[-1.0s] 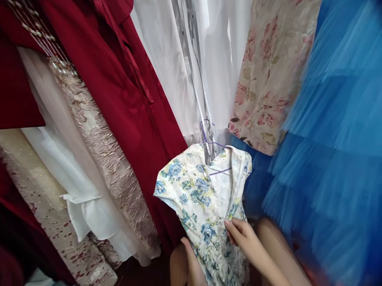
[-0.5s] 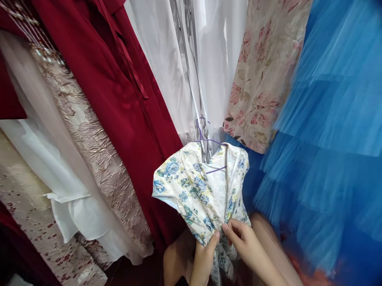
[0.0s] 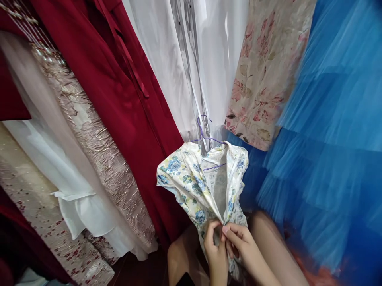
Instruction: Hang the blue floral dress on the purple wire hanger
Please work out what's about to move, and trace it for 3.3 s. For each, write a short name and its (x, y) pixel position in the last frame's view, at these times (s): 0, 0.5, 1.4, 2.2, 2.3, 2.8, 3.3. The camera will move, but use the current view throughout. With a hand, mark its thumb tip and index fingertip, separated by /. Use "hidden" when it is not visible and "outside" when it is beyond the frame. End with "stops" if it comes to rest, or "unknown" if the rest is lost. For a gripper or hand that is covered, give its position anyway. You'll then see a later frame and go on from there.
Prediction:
blue floral dress: (206, 195) (213, 190) (214, 188) (213, 186) (215, 187) (217, 194) (215, 197)
left hand: (223, 230)/(222, 227) (232, 239)/(237, 239) (228, 247)/(230, 242) (208, 202)/(208, 191) (203, 179)/(205, 168) (213, 156)/(215, 158) (211, 149)/(213, 152)
right hand: (223, 227)/(224, 244) (216, 157)/(215, 161) (212, 161)/(215, 161) (213, 159)/(223, 166) (213, 160)/(222, 166) (218, 156)/(220, 153) (214, 154)/(218, 160)

